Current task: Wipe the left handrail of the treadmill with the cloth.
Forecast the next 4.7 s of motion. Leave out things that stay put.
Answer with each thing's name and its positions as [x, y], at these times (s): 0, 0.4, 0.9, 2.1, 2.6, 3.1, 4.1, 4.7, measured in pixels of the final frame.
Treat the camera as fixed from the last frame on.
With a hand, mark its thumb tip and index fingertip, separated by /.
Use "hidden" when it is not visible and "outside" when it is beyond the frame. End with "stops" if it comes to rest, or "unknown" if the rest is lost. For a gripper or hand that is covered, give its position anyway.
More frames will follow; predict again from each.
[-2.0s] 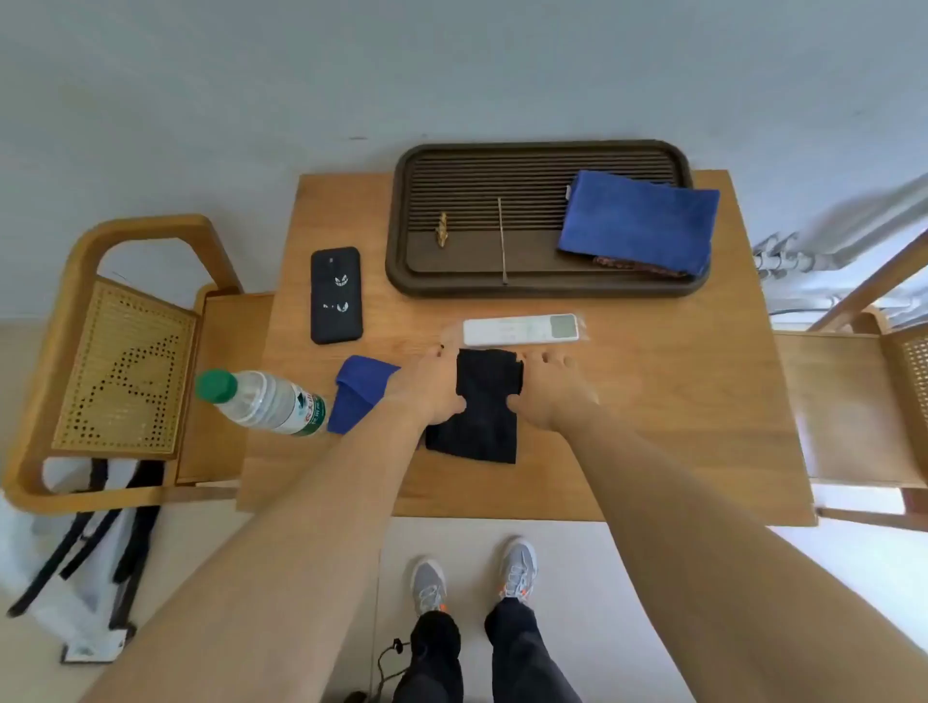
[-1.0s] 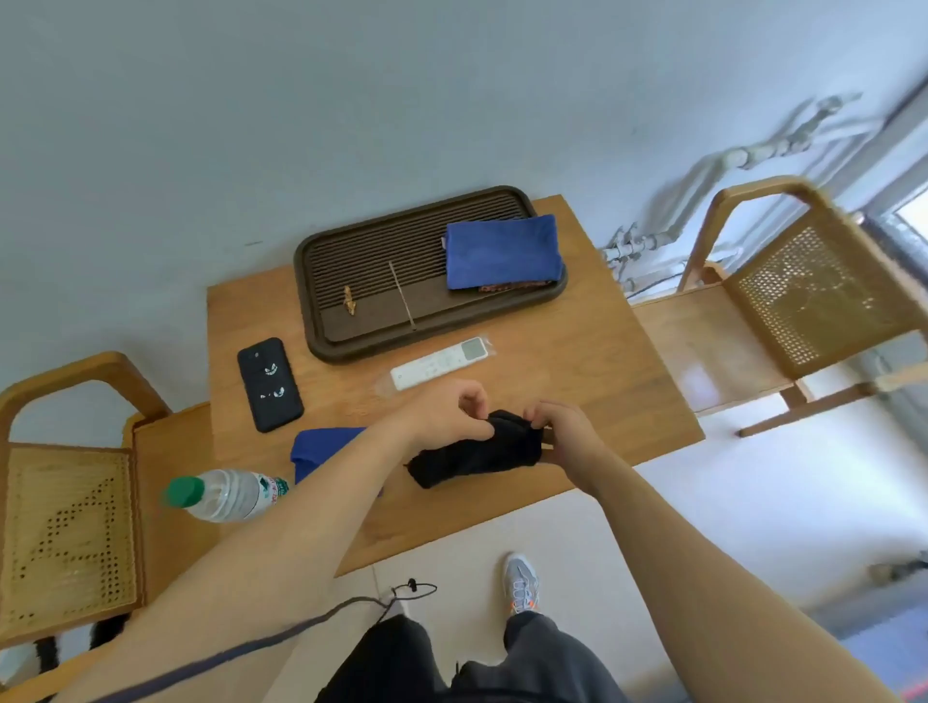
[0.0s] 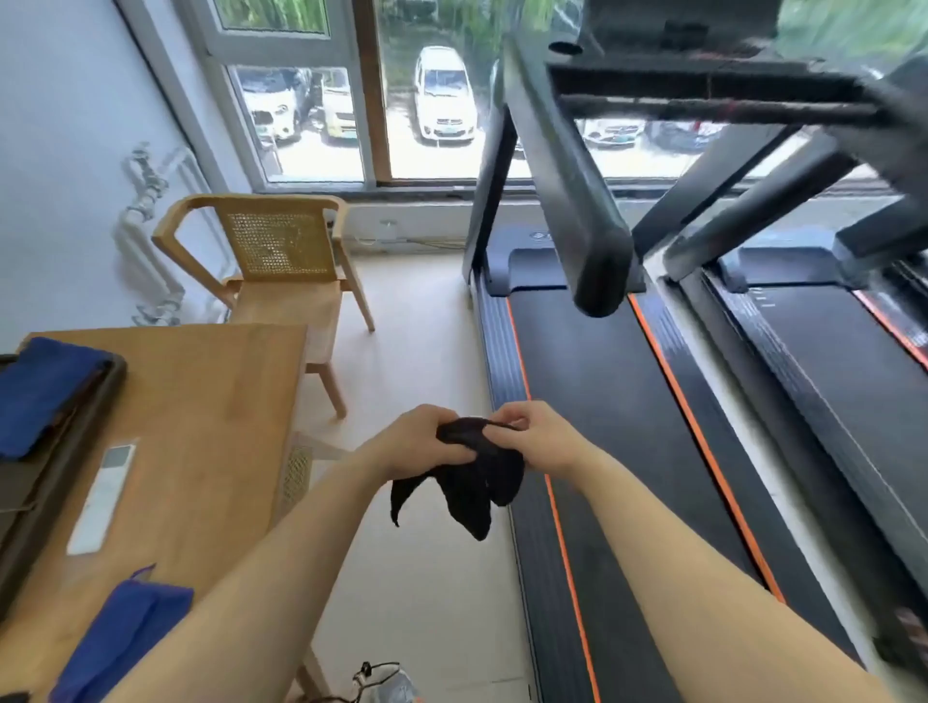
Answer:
black cloth: [467, 473] [653, 504] [610, 238] [577, 189] [598, 228] [600, 232] [598, 239] [573, 184]
left hand: [472, 452]/[466, 450] [594, 470]/[583, 474] [587, 149]/[585, 159] [578, 142]/[562, 173] [599, 176]/[576, 196] [580, 221]/[580, 234] [574, 226]/[557, 236] [560, 141]/[558, 173]
right hand: [483, 429]/[488, 440] [688, 389]/[694, 395] [733, 143]/[726, 149] [588, 151]/[584, 174] [612, 182]/[598, 200] [616, 281]/[622, 260] [620, 221]/[612, 220] [577, 147]/[574, 153]

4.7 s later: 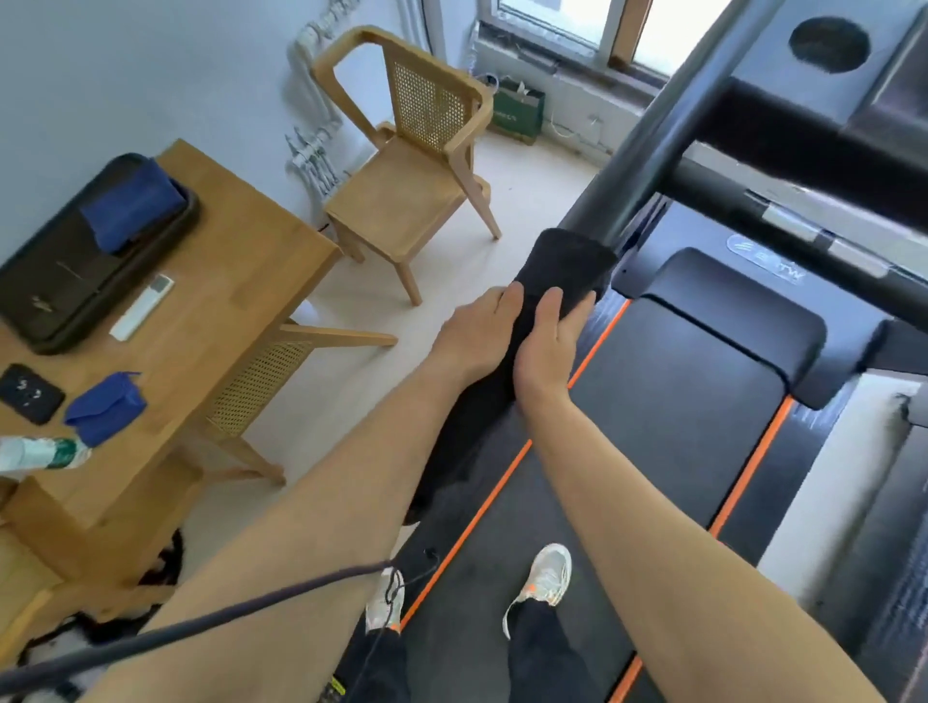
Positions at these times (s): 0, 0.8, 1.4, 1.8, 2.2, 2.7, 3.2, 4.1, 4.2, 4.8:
black cloth: [515, 336] [555, 272] [561, 224] [652, 133] [752, 60] [756, 57] [790, 45] [795, 24] [797, 25] [765, 64]
left hand: [516, 281]/[521, 305] [558, 213]/[560, 249] [549, 220]/[563, 248] [641, 113]/[643, 148] outside/[733, 11] outside/[730, 12] outside/[786, 4] outside outside [756, 58]/[746, 35]
right hand: [556, 292]/[589, 280] [602, 237]/[618, 253] [586, 214]/[629, 190] [660, 93]/[690, 52] outside outside outside/[839, 14] [818, 4]/outside outside [782, 68]/[855, 49]

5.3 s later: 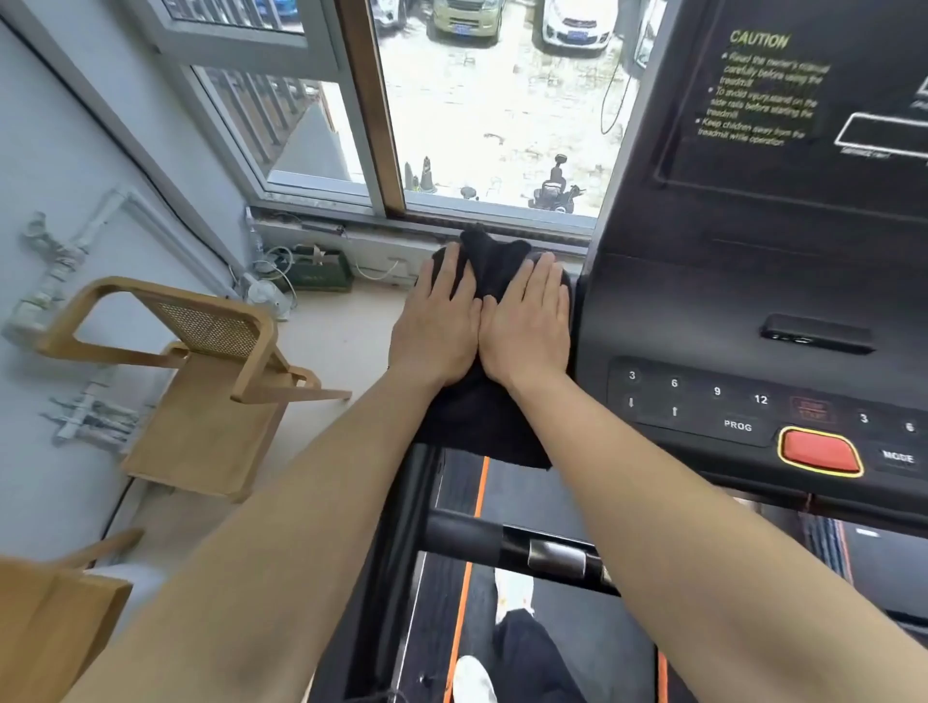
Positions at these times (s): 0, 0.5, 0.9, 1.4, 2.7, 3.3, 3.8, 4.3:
black cloth: [481, 362] [475, 368] [487, 365] [494, 375] [482, 358] [488, 365] [489, 358] [505, 362]
left hand: [473, 297]/[462, 262] [454, 330]/[448, 291] [494, 361]/[439, 281] [488, 347]/[440, 277] [478, 365]/[483, 334] [496, 366]/[496, 363] [487, 350]/[480, 317] [477, 354]/[461, 269]
right hand: [497, 300]/[540, 265] [473, 372]/[486, 384] [512, 380]/[541, 401] [551, 341]/[532, 324] [488, 401]/[489, 371] [504, 403]/[512, 380] [492, 404]/[493, 363] [542, 339]/[527, 316]

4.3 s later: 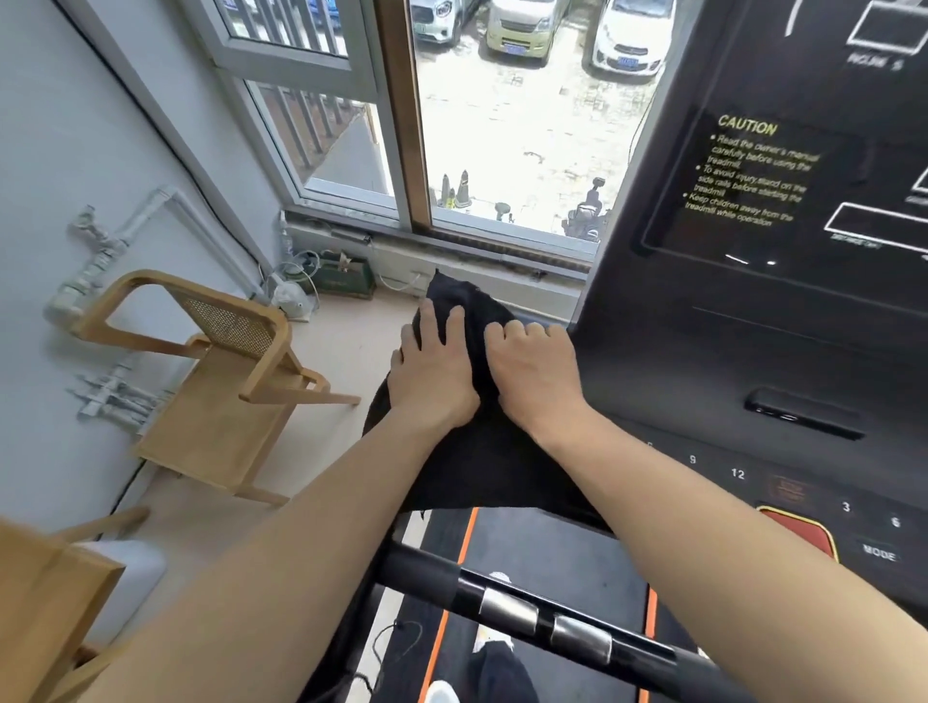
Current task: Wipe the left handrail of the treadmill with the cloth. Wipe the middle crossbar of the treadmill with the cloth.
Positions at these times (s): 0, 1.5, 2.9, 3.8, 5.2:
black cloth: [486, 403] [494, 388] [498, 654] [477, 586] [524, 652]
left hand: [460, 392]/[453, 307] [515, 327]/[509, 291] [479, 625]/[467, 567] [417, 582]/[439, 583] [506, 643]/[506, 604]
right hand: [524, 384]/[511, 360] [509, 359]/[557, 315] [527, 668]/[550, 611] [502, 609]/[502, 598] [536, 660]/[556, 637]

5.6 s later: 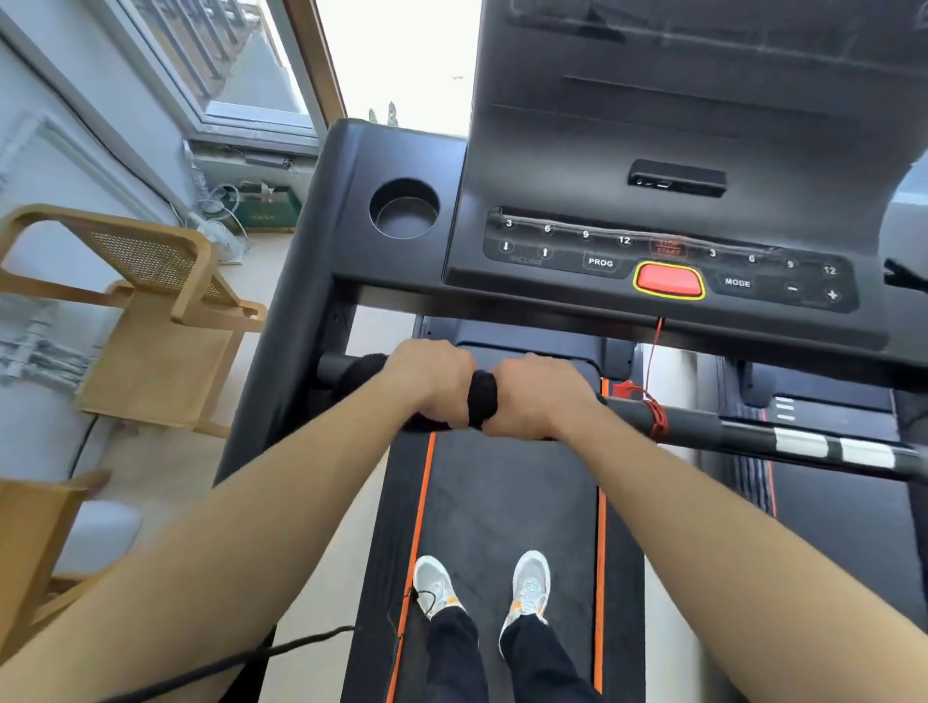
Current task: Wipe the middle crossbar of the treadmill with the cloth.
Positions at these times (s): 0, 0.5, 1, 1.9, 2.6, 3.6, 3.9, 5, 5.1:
black cloth: [478, 396] [505, 396] [548, 401] [559, 452] [565, 425] [832, 476] [769, 443] [716, 442] [727, 473]
left hand: [457, 417]/[454, 400] [487, 416]/[485, 397] [525, 409]/[527, 397] [550, 444]/[547, 423] [525, 384]/[520, 364] [793, 421]/[779, 401] [758, 471]/[704, 417] [701, 445]/[696, 434] [709, 462]/[711, 443]
right hand: [488, 420]/[503, 405] [520, 419]/[533, 405] [568, 414]/[575, 405] [571, 443]/[579, 428] [616, 442]/[599, 403] [896, 408]/[906, 433] [839, 415]/[834, 380] [727, 447]/[737, 434] [730, 462]/[735, 443]

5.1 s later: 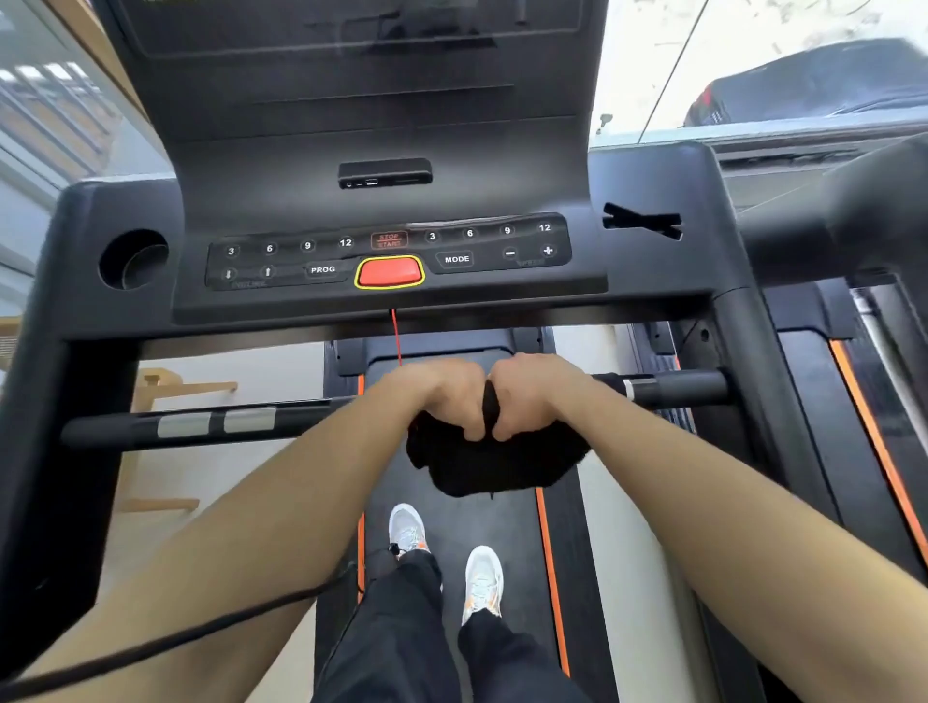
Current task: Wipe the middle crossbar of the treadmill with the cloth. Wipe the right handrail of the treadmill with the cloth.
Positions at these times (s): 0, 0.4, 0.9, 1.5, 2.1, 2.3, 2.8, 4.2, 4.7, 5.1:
black cloth: [494, 442] [510, 401] [541, 399] [591, 422] [620, 433] [623, 396] [613, 417] [609, 384] [692, 262] [661, 223]
left hand: [476, 435]/[472, 416] [479, 410]/[481, 395] [516, 407]/[514, 394] [577, 432]/[560, 408] [615, 429]/[599, 411] [598, 401]/[598, 389] [599, 415]/[589, 394] [600, 331]/[609, 322] [671, 195]/[640, 123] [673, 148]/[647, 149]
right hand: [494, 431]/[503, 410] [526, 414]/[530, 397] [551, 412]/[557, 392] [617, 425]/[621, 404] [635, 425]/[638, 407] [631, 406]/[643, 395] [628, 411]/[633, 392] [677, 360]/[669, 346] [727, 213]/[754, 146] [690, 137]/[694, 166]

